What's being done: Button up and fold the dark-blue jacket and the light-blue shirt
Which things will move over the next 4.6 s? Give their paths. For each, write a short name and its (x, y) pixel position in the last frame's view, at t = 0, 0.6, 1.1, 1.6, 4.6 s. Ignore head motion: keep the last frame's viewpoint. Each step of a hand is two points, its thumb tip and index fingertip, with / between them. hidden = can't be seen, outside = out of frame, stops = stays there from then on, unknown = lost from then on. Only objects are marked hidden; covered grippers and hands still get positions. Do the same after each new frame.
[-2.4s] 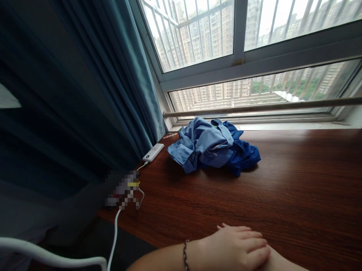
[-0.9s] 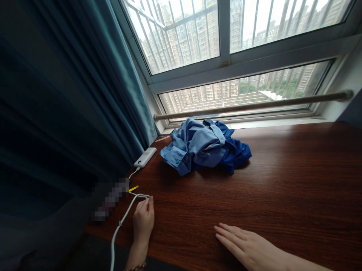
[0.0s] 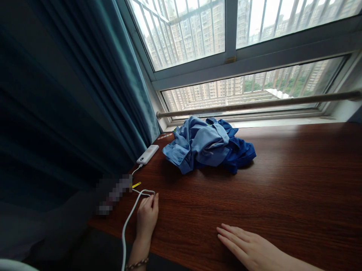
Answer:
light-blue shirt: (197, 143) (197, 143) (197, 143) (197, 143) (184, 138)
left hand: (158, 197)/(158, 199) (158, 197)/(157, 199) (158, 197)/(157, 200) (157, 197)/(154, 197) (182, 150)/(179, 145)

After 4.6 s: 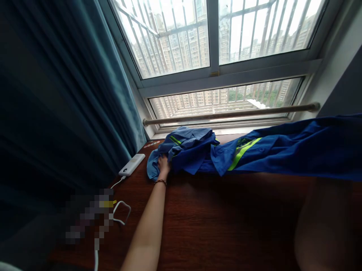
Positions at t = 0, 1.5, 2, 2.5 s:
light-blue shirt: (173, 147) (169, 148) (167, 146) (159, 157)
left hand: (170, 158)/(167, 154) (178, 147)/(176, 143) (185, 150)/(187, 148) (218, 153)/(217, 140)

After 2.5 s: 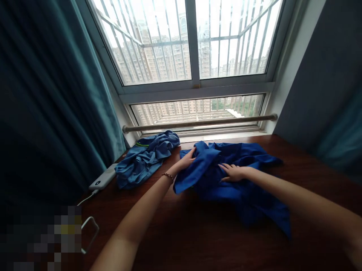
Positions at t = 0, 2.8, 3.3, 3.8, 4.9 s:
dark-blue jacket with reflective stripes: (238, 177) hidden (215, 136) (210, 184) (217, 194)

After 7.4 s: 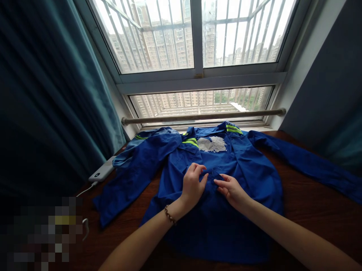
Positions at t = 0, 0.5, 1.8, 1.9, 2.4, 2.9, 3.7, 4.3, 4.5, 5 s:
left hand: (210, 177)/(209, 173) (212, 176)/(208, 178) (212, 178)/(208, 179) (212, 178)/(209, 179) (215, 178)/(214, 182) (214, 180)/(211, 182) (215, 182)/(214, 182) (197, 187)/(202, 180) (186, 193)/(194, 189) (191, 169)/(195, 159)
right hand: (215, 181)/(216, 177) (218, 174)/(218, 174) (216, 180)/(214, 179) (217, 181)/(214, 179) (213, 181)/(215, 185) (214, 181)/(214, 185) (216, 180)/(216, 182) (215, 185)/(218, 189) (224, 196)/(225, 196) (221, 199)/(225, 202)

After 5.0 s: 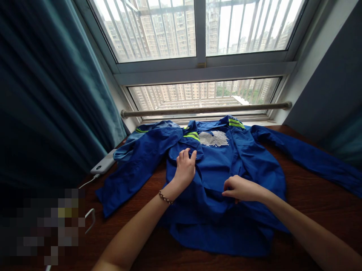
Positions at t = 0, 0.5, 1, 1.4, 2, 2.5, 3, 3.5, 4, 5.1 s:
left hand: (193, 162)/(197, 153) (209, 183)/(202, 181) (215, 183)/(213, 179) (211, 163)/(209, 164) (216, 170)/(213, 170) (218, 170)/(215, 170) (219, 168)/(219, 170) (218, 168)/(217, 170) (223, 170)/(219, 172) (192, 164)/(190, 164)
right hand: (223, 193)/(226, 195) (228, 167)/(235, 175) (229, 170)/(232, 171) (222, 167)/(220, 166) (219, 169)/(216, 172) (219, 170)/(215, 169) (220, 169)/(218, 168) (221, 169)/(218, 170) (222, 167)/(221, 166) (214, 176)/(219, 180)

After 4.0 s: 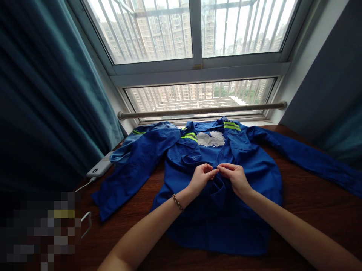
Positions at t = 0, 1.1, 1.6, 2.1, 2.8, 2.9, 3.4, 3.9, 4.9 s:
left hand: (220, 171)/(216, 172) (189, 165)/(188, 165) (197, 164)/(199, 161) (202, 158)/(204, 159) (207, 156)/(205, 158) (208, 156)/(205, 157) (209, 157)/(208, 159) (216, 156)/(210, 161) (211, 157)/(209, 158)
right hand: (219, 168)/(218, 167) (211, 176)/(216, 180) (217, 165)/(223, 175) (217, 158)/(217, 158) unknown

